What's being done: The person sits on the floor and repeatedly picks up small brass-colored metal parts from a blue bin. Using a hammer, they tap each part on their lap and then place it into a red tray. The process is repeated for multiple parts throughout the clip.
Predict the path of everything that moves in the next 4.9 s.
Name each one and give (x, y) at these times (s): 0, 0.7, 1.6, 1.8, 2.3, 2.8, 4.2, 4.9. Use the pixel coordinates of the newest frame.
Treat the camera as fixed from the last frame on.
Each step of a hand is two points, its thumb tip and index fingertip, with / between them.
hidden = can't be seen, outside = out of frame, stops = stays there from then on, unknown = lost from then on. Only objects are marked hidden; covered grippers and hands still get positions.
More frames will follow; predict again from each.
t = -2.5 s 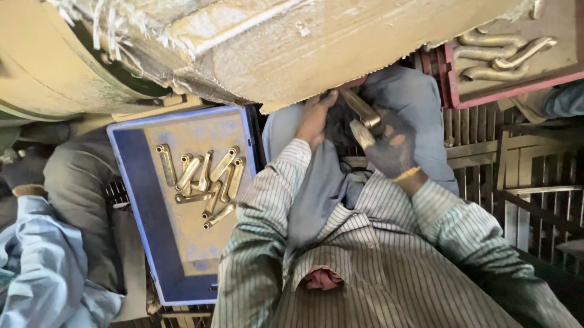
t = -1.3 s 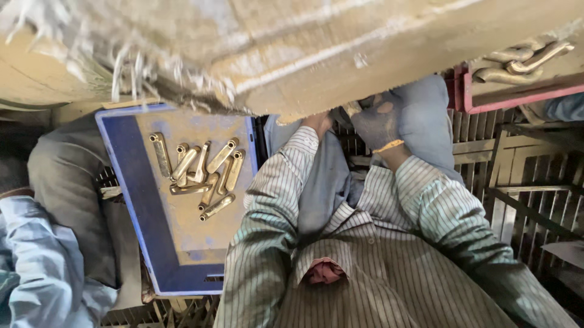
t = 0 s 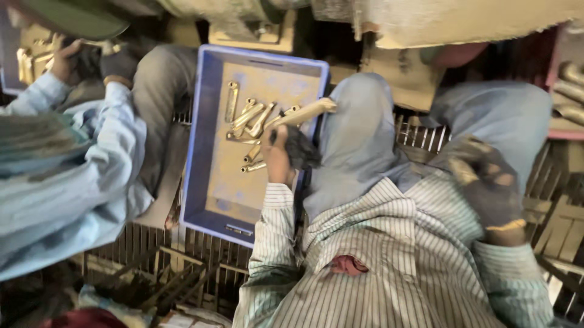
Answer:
brass lever handle: (303, 114) (265, 142) stops
dark cloth rag: (300, 149) hidden (386, 223) (393, 200) (454, 203) (431, 225) (334, 117) (400, 122)
left hand: (285, 130)/(283, 124) (338, 318)/(334, 300) (376, 294)/(385, 290) (392, 298)/(409, 294) (438, 316)/(453, 303) (410, 308)/(424, 305) (342, 130)/(336, 105) (407, 131)/(404, 117)
right hand: (452, 162)/(460, 142) (452, 154)/(463, 138) (443, 155)/(451, 142) (445, 154)/(454, 141) (448, 156)/(459, 145) (438, 154)/(446, 148) (569, 20)/(564, 26) (434, 173)/(445, 151)

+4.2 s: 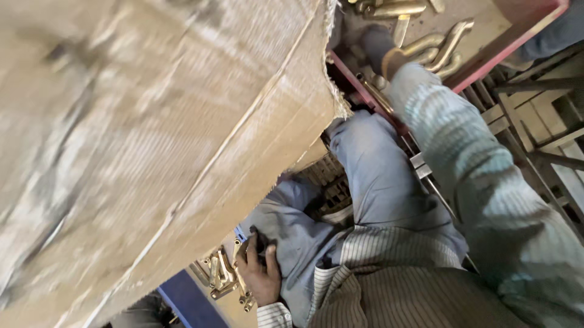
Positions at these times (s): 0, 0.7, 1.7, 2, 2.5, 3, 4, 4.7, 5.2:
brass lever handle: hidden (342, 211) (303, 175) (310, 178) (307, 165) (319, 214) (309, 169) (321, 175) (301, 165)
dark cloth rag: (258, 244) (296, 225) (293, 183) (302, 189) (312, 183) (297, 217) (310, 171) (309, 183) (308, 193)
left hand: (272, 246)/(253, 233) (305, 229)/(296, 217) (299, 178)/(297, 169) (304, 174)/(309, 167) (296, 156)/(297, 147) (292, 204)/(292, 188) (290, 150)/(297, 141) (281, 146)/(289, 132) (279, 149)/(293, 141)
right hand: (346, 31)/(349, 33) (352, 242)/(345, 217) (307, 199)/(303, 182) (315, 204)/(312, 193) (306, 180)/(310, 181) (334, 249)/(325, 228) (304, 193)/(302, 182) (325, 178)/(318, 170) (307, 179)/(305, 171)

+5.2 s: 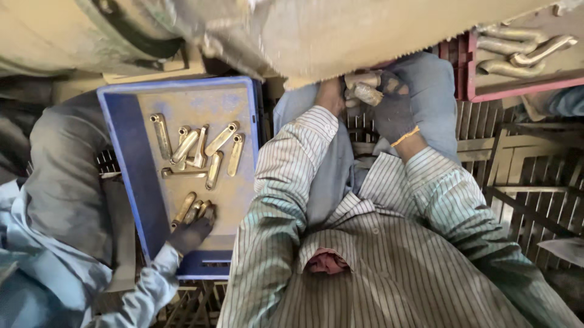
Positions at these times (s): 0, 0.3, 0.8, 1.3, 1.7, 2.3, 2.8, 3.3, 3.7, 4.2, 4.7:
brass lever handle: (358, 80) (363, 112) (378, 159) (364, 136) (378, 139) (381, 142) (356, 102) (357, 86) (369, 108) (371, 145) (361, 96)
dark cloth rag: (344, 114) (345, 118) (367, 160) (351, 135) (346, 146) (364, 148) (337, 114) (337, 105) (350, 108) (351, 134) (342, 98)
left hand: (341, 52)/(363, 51) (347, 77)/(359, 68) (357, 133)/(366, 119) (347, 103)/(357, 95) (354, 130)/(355, 113) (378, 157)/(379, 127) (348, 93)/(350, 87) (342, 71)/(348, 68) (359, 96)/(363, 85) (353, 107)/(365, 99) (343, 71)/(351, 67)
right hand: (361, 96)/(360, 88) (368, 148)/(369, 123) (376, 201)/(392, 167) (366, 183)/(379, 140) (381, 177)/(368, 152) (365, 164)/(363, 152) (349, 133)/(355, 127) (357, 92)/(355, 103) (362, 150)/(358, 136) (380, 195)/(382, 148) (361, 111)/(361, 87)

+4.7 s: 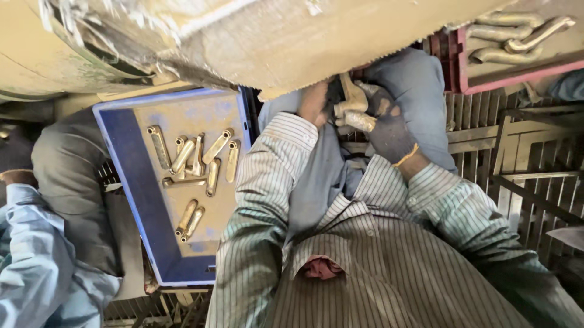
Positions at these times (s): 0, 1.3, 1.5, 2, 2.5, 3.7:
brass lever handle: (351, 95) (349, 85) (364, 132) (403, 184) (399, 156) (358, 77)
dark cloth rag: (334, 97) (337, 91) (342, 134) (380, 194) (280, 164) (331, 108)
left hand: (333, 70)/(341, 65) (336, 63)/(346, 58) (340, 106)/(343, 89) (363, 197)/(378, 189) (294, 173)/(273, 154) (344, 93)/(337, 72)
right hand: (349, 111)/(349, 87) (356, 104)/(351, 86) (393, 158)/(381, 131) (402, 167)/(374, 160) (388, 182)/(369, 167) (380, 85)/(383, 68)

